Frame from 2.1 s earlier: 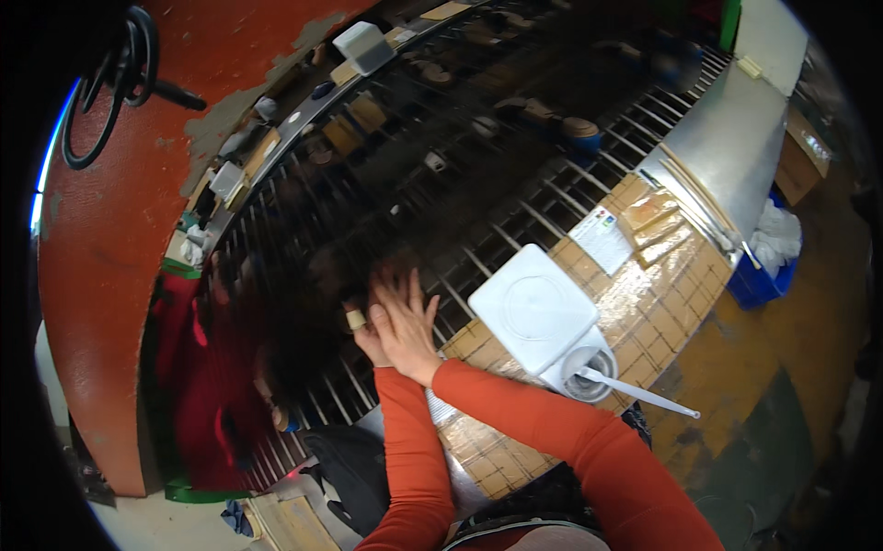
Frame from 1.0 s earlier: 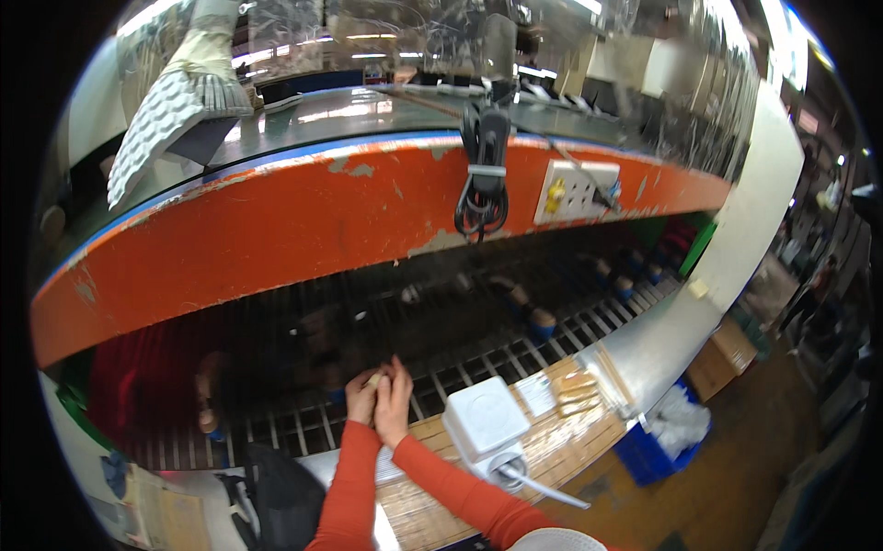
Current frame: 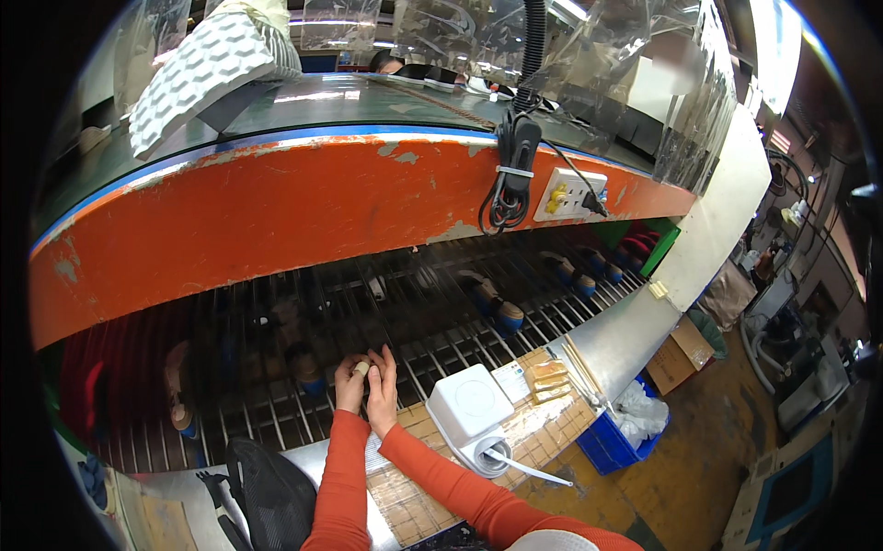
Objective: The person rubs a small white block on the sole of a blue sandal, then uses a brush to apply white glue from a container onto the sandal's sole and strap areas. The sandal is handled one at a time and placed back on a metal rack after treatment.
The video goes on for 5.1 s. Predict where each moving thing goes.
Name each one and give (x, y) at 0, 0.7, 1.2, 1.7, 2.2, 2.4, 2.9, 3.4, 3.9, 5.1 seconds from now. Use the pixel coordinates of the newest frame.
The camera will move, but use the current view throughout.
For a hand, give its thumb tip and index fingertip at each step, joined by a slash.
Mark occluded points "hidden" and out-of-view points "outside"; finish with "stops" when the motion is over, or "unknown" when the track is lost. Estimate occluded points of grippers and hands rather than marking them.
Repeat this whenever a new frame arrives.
right hand: (373, 368)/(385, 346) (373, 363)/(370, 347) (379, 359)/(383, 340) (381, 358)/(388, 338) (383, 359)/(387, 340) (381, 360)/(387, 340) (377, 361)/(384, 341) (407, 354)/(402, 340) (405, 354)/(400, 341) unknown

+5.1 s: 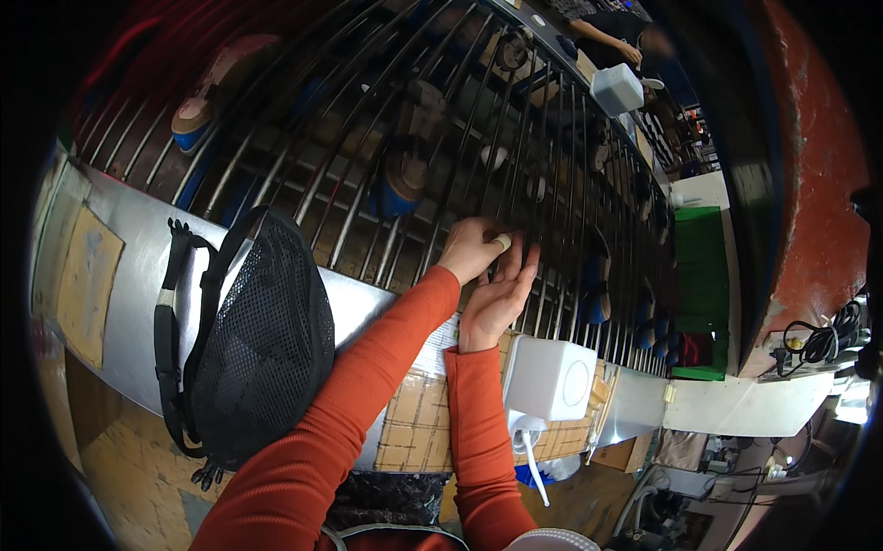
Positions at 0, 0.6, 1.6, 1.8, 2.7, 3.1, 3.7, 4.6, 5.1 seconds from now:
left hand: (503, 237)/(504, 230) (505, 241)/(505, 234) (500, 230)/(498, 222) (505, 223)/(509, 224) (472, 181)/(539, 216) (472, 180)/(540, 216) (463, 190)/(494, 198) (456, 192)/(490, 197) unknown

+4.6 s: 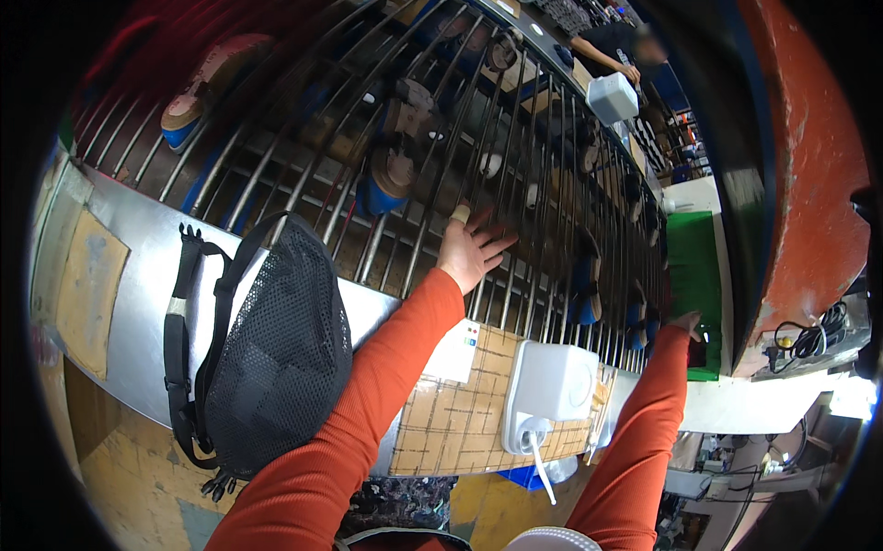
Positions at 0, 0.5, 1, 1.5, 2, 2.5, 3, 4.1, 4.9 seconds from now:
right hand: (651, 260)/(664, 257) (629, 231)/(650, 233) (572, 196)/(574, 193) (519, 219)/(524, 206) (519, 216)/(527, 201) (514, 212)/(520, 196) (524, 200)/(516, 180) outside outside/(131, 538)

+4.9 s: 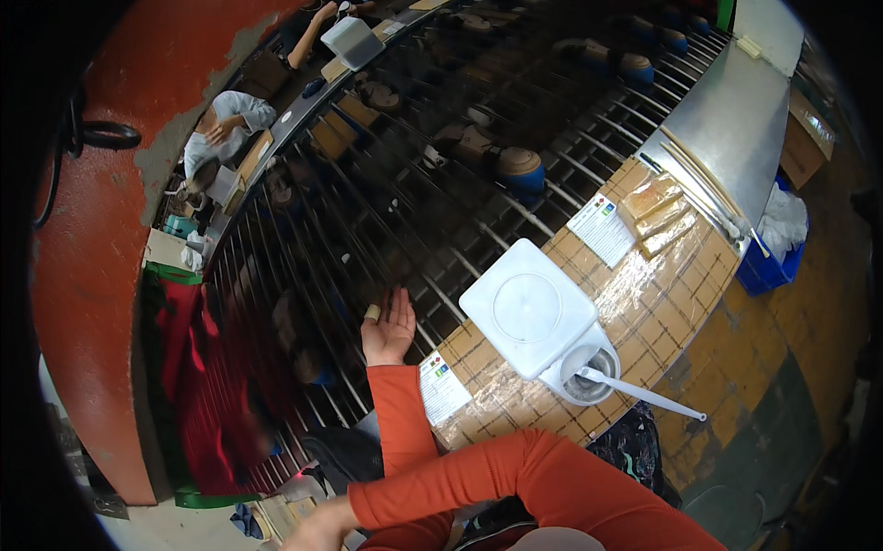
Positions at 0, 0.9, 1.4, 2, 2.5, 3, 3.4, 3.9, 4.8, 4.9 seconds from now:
right hand: outside outside (336, 346)/(327, 326) (395, 305)/(389, 288) (298, 512)/(277, 508) outside outside outside outside outside

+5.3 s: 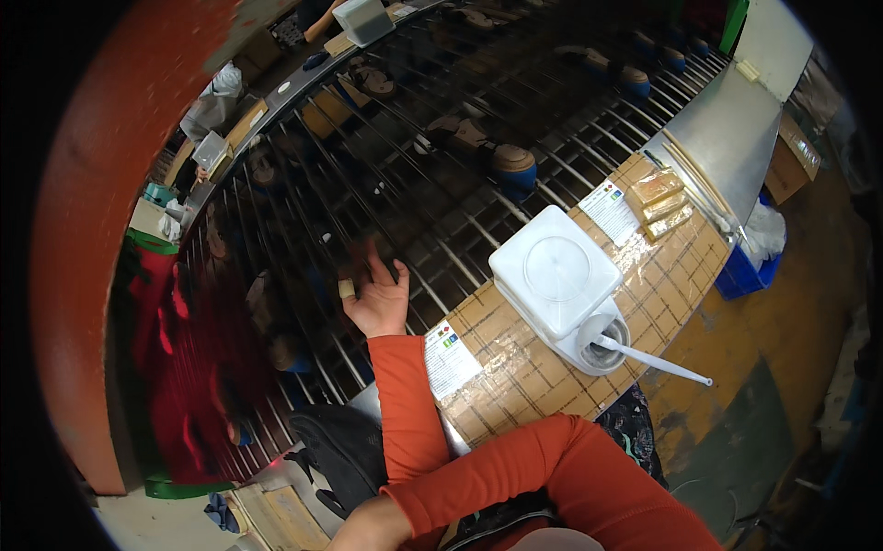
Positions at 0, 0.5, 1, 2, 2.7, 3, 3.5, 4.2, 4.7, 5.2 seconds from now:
black-strapped cork sandal on blue last: (488, 150) (488, 150) (485, 148) (451, 362) (516, 399) (501, 416) (481, 412) (469, 414) (473, 409) (393, 478)
white glue brush: (650, 360) (650, 360) (650, 360) (650, 360) (650, 360) (629, 350) (635, 312) (634, 331) (646, 339) (632, 324)
left hand: (338, 275)/(346, 245) (387, 282)/(401, 249) (429, 293)/(457, 259) (394, 383)/(457, 306) (443, 374)/(508, 318) (416, 419)/(540, 359) (410, 402)/(518, 359) (436, 406)/(507, 357) (399, 420)/(487, 362) outside/(324, 415)
right hand: outside (558, 372)/(506, 317) (482, 177)/(483, 114) (489, 452)/(499, 338) (495, 415)/(517, 303) (635, 367)/(640, 337) (658, 315)/(647, 308) (654, 335)/(652, 329) (665, 340)/(663, 337) (646, 327)/(648, 325)

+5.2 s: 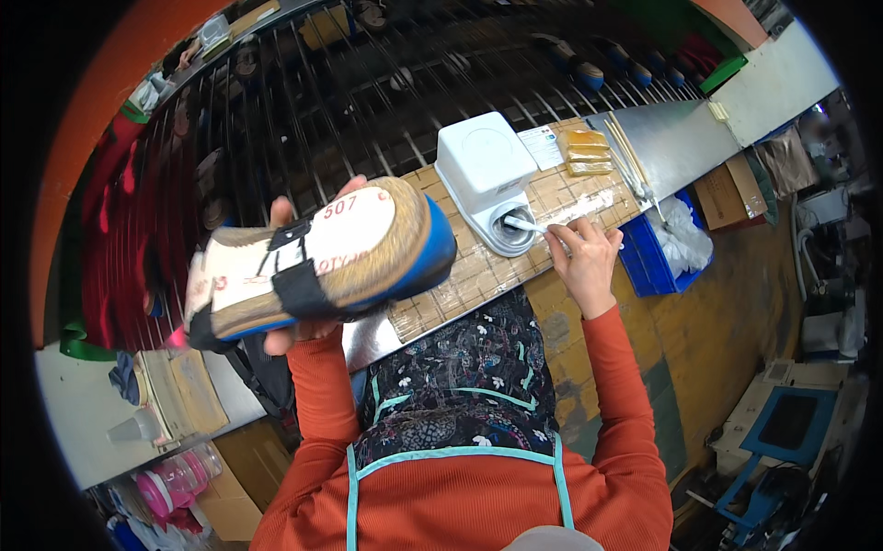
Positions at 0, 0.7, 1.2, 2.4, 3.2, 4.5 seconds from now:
black-strapped cork sandal on blue last: (317, 264) (294, 294) (310, 294) (409, 267) stops
white glue brush: (541, 229) (542, 224) (542, 226) (466, 252) (467, 183) (466, 204)
left hand: (272, 367)/(281, 193) (375, 312)/(287, 245) (357, 286)/(254, 258) (395, 236)/(372, 221) (408, 250)/(400, 237) (405, 248)/(401, 229)
right hand: (552, 234)/(555, 232) (555, 230)/(556, 227) (554, 230)/(556, 229) (480, 260)/(477, 237) (488, 196)/(487, 176) (492, 212)/(484, 195)

